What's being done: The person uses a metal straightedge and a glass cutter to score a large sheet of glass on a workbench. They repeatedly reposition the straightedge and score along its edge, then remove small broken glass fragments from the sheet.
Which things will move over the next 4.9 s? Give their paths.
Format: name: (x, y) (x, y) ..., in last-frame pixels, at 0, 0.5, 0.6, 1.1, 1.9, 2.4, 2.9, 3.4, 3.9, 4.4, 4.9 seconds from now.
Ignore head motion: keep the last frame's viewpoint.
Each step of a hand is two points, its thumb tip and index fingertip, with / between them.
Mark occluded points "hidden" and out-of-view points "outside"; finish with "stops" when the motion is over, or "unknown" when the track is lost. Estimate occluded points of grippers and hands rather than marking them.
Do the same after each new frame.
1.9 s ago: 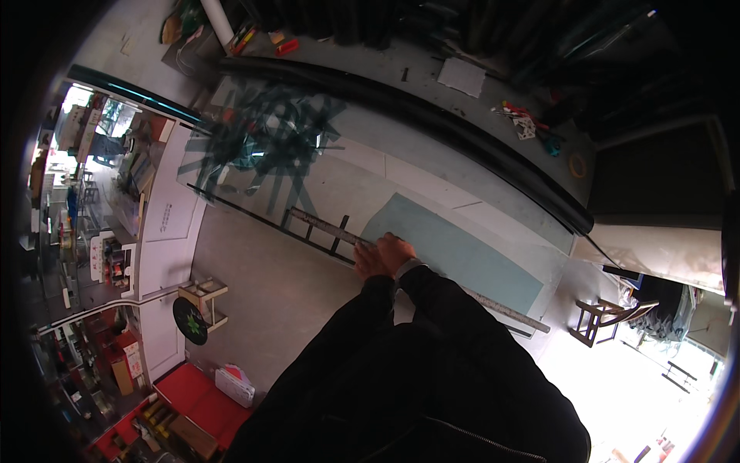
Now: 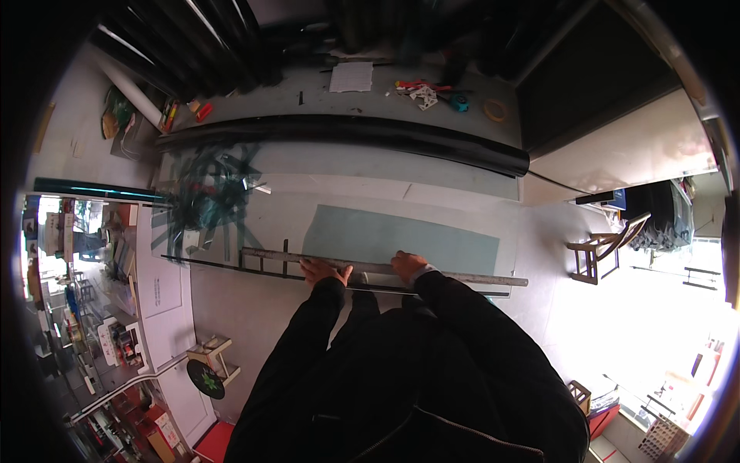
slim cutter knife: (393, 259) (395, 258) (395, 258) (394, 259) (406, 263) (430, 268) (451, 273) (468, 276) (482, 278) (496, 281) (502, 280)
left hand: (350, 267)/(309, 256) (349, 268)/(314, 255) (349, 267)/(318, 254) (360, 268)/(331, 247) unknown
right hand: (400, 271)/(396, 267) (402, 271)/(396, 266) (402, 271)/(396, 266) (400, 271)/(396, 267) (413, 277)/(408, 270) (434, 283)/(430, 276) (459, 285)/(453, 280) (475, 292)/(469, 282) (488, 291)/(482, 284) (503, 291)/(497, 286) (508, 290)/(504, 286)

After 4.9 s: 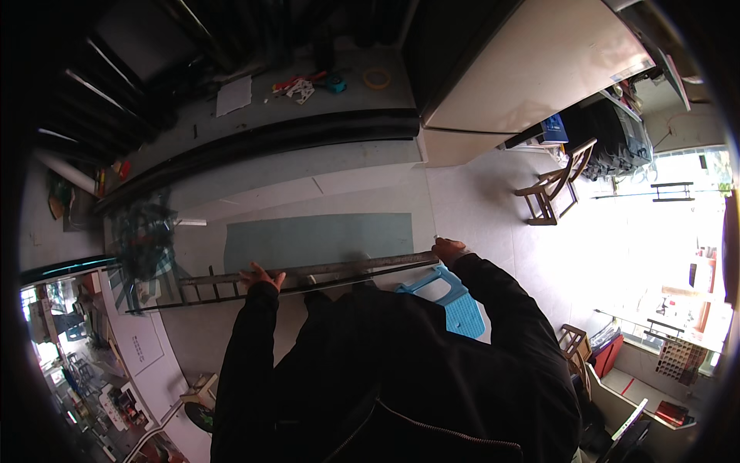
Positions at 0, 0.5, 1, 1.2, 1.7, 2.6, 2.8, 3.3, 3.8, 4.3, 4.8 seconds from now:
slim cutter knife: (432, 248) (427, 248) (377, 259) (378, 259) (379, 265) (388, 259) (387, 256) (389, 256) (399, 254) (398, 254) (404, 246)
left hand: (283, 275)/(250, 262) (285, 275)/(251, 261) (285, 283)/(258, 265) (281, 284)/(262, 268) (280, 284)/(265, 271) (308, 281)/(302, 259) (307, 279)/(302, 256) (309, 280)/(303, 255) (325, 283)/(323, 261) stops
right hand: (442, 256)/(436, 253) (435, 255)/(434, 252) (384, 267)/(383, 257) (388, 270)/(386, 262) (391, 270)/(388, 265) (398, 265)/(395, 257) (398, 263)/(395, 257) (401, 261)/(395, 249) (413, 261)/(404, 246) (414, 260)/(404, 247) (414, 252)/(414, 249)

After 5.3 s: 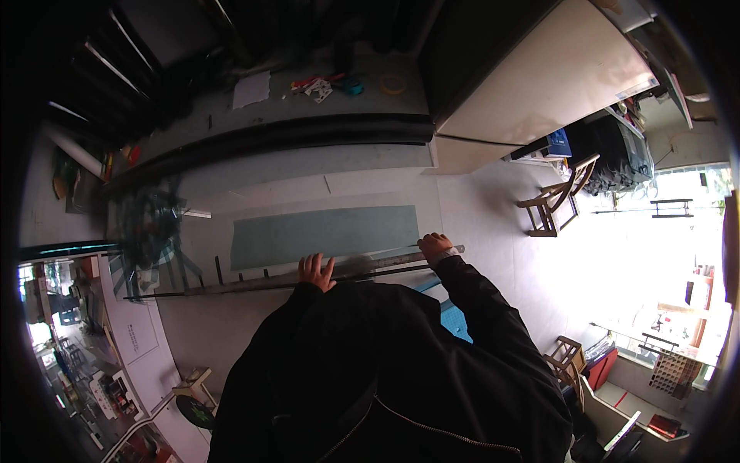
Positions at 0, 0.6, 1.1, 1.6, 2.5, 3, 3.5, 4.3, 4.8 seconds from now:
long metal straightedge: (338, 269) (341, 269) (341, 269) (341, 269) (340, 267) (317, 276) (323, 271) stops
slim cutter knife: (415, 244) (415, 244) (417, 243) (420, 243) (434, 240) (420, 243) (398, 250) (399, 249) (406, 239)
left hand: (333, 277)/(333, 257) (339, 280)/(336, 260) (340, 282)/(336, 261) (339, 282)/(336, 261) (338, 282)/(335, 260) (339, 275)/(333, 251) (316, 284)/(309, 263) (301, 278)/(297, 269) (302, 278)/(299, 268)
right hand: (426, 249)/(422, 246) (424, 249)/(421, 246) (425, 247)/(423, 245) (433, 250)/(428, 244) (445, 245)/(441, 241) (429, 248)/(430, 245) (406, 262)/(407, 251) (407, 262)/(409, 250) (407, 252)/(413, 243)

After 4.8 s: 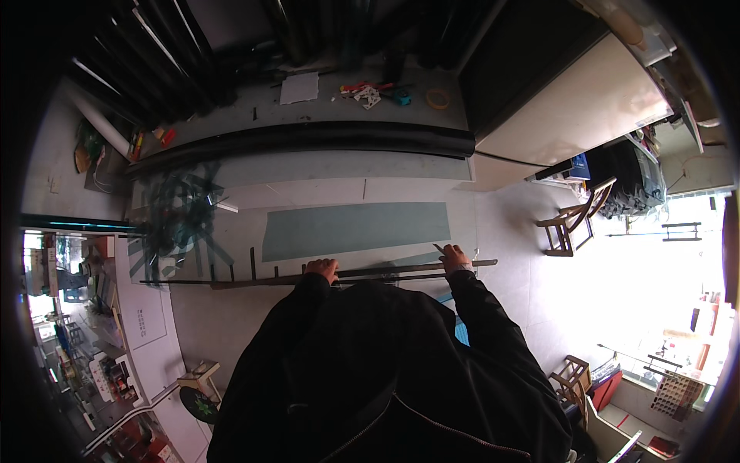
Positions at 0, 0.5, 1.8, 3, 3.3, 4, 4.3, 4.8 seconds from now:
slim cutter knife: (439, 248) (433, 250) (423, 253) (432, 247) (431, 247) (431, 254) (434, 254) (427, 254)
narrow tinted offcut strip: (387, 263) (375, 265) (339, 220) (310, 238) (290, 235) (148, 215) (156, 217) hidden
left hand: (336, 277)/(333, 268) (337, 272)/(333, 267) (311, 226)/(308, 227) (300, 254)/(302, 251) (263, 233)/(259, 235) (140, 203)/(140, 204) (149, 205)/(149, 205) (169, 208)/(155, 207)
right hand: (440, 260)/(446, 252) (433, 259)/(438, 252) (427, 263)/(429, 259) (436, 257)/(439, 252) (436, 257)/(438, 252) (434, 263)/(437, 259) (436, 263)/(440, 260) (429, 263)/(433, 260)

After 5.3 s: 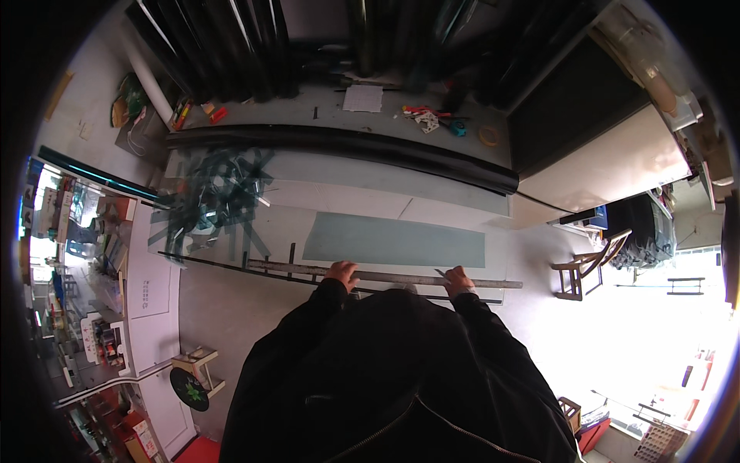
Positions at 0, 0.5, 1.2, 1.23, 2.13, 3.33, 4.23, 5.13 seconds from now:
long metal straightedge: (383, 277) (386, 277) (387, 273) (387, 271) (390, 252) (396, 273) (394, 270) (393, 266)
slim cutter knife: (441, 273) (436, 276) (441, 268) (441, 265) (439, 257) (444, 268) stops
left hand: (355, 279)/(354, 265) (351, 284)/(351, 271) (356, 272)/(353, 267) (357, 269)/(353, 265) (357, 242)/(355, 240) (358, 269)/(358, 259) (351, 274)/(343, 254) (352, 268)/(341, 252)
right hand: (444, 285)/(447, 275) (441, 287)/(443, 278) (444, 279)/(448, 269) (445, 277)/(449, 267) (444, 268)/(446, 261) (451, 276)/(451, 272) stops

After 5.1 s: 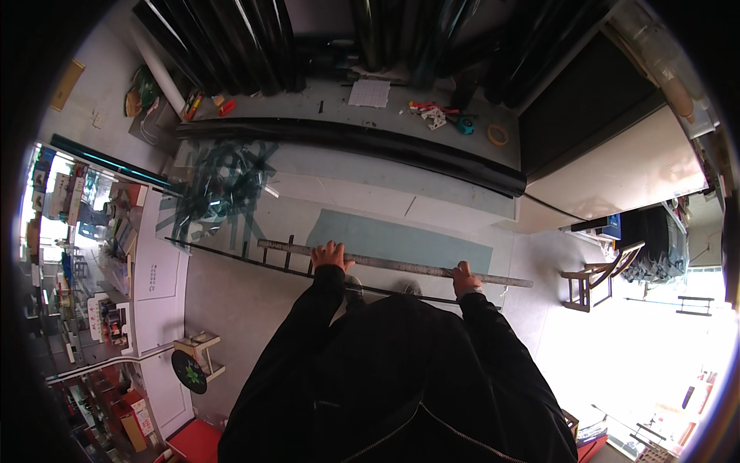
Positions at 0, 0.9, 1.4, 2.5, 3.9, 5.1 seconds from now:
slim cutter knife: (449, 272) (448, 272) (448, 270) (447, 270) (329, 247) (329, 250)
left hand: (350, 264)/(340, 246) (345, 267)/(337, 250) (344, 268)/(336, 249) (342, 267)/(321, 251) (347, 268)/(322, 257) (346, 271)/(321, 259)
right hand: (457, 279)/(454, 274) (457, 279)/(455, 275) (457, 280)/(455, 273) (456, 279)/(454, 275) (332, 252)/(335, 250) (334, 257)/(336, 254)

